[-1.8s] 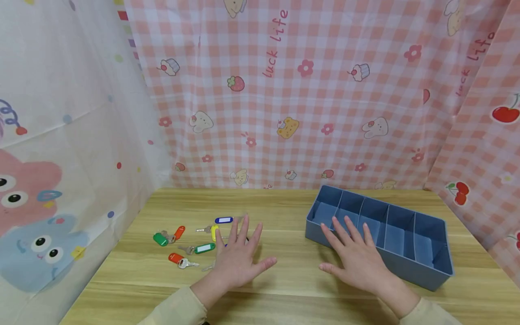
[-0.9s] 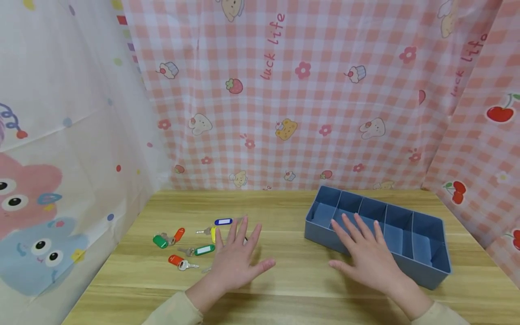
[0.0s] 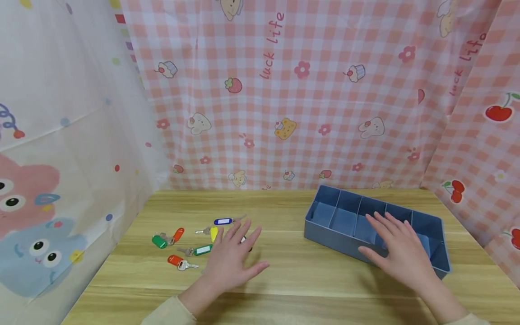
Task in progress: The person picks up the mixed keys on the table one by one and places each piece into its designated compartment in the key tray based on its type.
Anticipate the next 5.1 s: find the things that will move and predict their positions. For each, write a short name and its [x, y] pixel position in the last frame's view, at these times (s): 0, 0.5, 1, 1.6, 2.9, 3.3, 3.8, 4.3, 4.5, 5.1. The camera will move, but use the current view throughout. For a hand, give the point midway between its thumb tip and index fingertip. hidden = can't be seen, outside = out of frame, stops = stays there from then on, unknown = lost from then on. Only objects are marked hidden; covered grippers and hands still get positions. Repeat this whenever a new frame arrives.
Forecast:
left hand: [264, 241] [260, 244] [251, 245] [237, 243] [207, 240] [197, 239] [191, 239] [183, 236] [178, 234] [166, 227]
right hand: [357, 230] [375, 226] [391, 223] [408, 220] [437, 219] [442, 222] [442, 226] [436, 228] [434, 230] [431, 230]

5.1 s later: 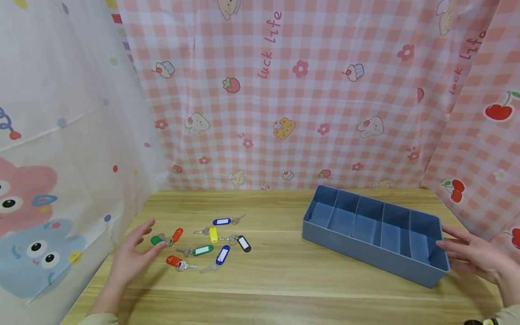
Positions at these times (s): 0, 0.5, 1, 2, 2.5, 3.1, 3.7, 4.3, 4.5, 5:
blue five-compartment tray: [375, 234] [366, 234] [358, 235] [339, 237] [333, 237] [328, 239] [322, 240] [318, 241] stops
left hand: [164, 228] [158, 224] [153, 223] [151, 225] [150, 227] [156, 228] [157, 228] [159, 230] stops
right hand: [431, 230] [421, 227] [407, 225] [389, 224] [381, 222] [376, 222] [368, 220] [364, 220] [364, 220] unknown

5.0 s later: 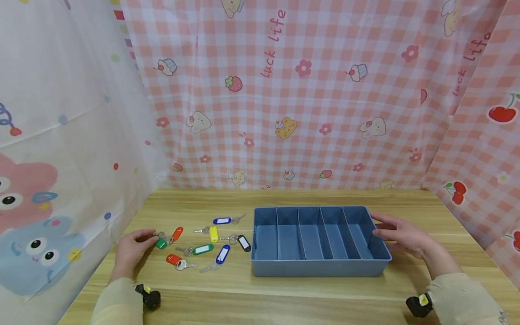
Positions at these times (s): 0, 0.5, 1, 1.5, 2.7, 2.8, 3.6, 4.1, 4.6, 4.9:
key with green tag: [162, 241] [162, 242] [162, 241] [162, 241] [172, 227] [172, 224] [193, 217] [207, 214] [223, 210] [234, 210]
left hand: [160, 232] [159, 234] [159, 233] [159, 230] [170, 216] [172, 214] [191, 207] [205, 203] [221, 200] [232, 199]

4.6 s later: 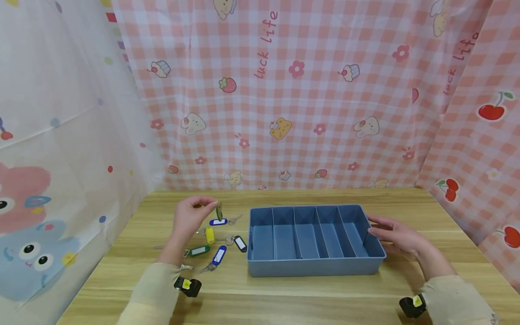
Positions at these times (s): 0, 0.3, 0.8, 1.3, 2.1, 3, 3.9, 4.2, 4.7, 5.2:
key with green tag: [219, 211] [229, 210] [253, 211] [275, 214] [309, 223] [338, 229] [357, 220] stops
left hand: [217, 201] [228, 200] [250, 199] [273, 202] [306, 210] [335, 215] [353, 207] stops

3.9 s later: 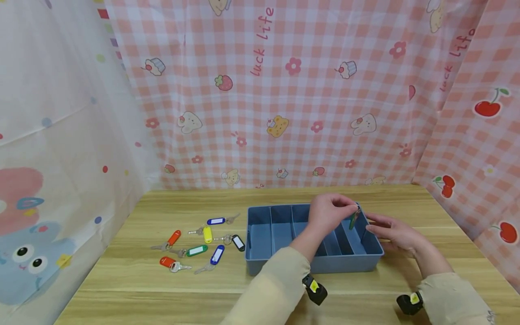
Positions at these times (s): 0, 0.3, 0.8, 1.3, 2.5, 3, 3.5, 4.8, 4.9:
key with green tag: [354, 218] [353, 216] [354, 215] [354, 217] [349, 230] stops
left hand: [351, 205] [350, 203] [350, 203] [350, 204] [355, 200] [357, 201] [355, 204] [325, 212] [318, 212]

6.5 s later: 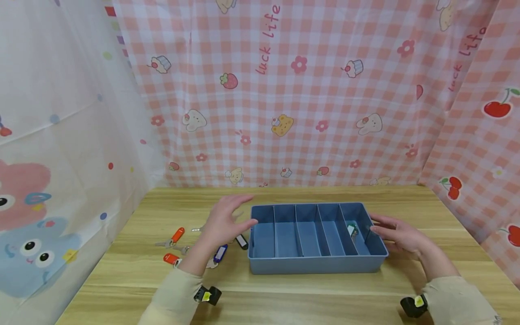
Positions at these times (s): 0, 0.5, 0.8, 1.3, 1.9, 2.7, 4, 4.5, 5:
left hand: [255, 207] [240, 211] [230, 212] [212, 218] [200, 225] [195, 238] [194, 245] stops

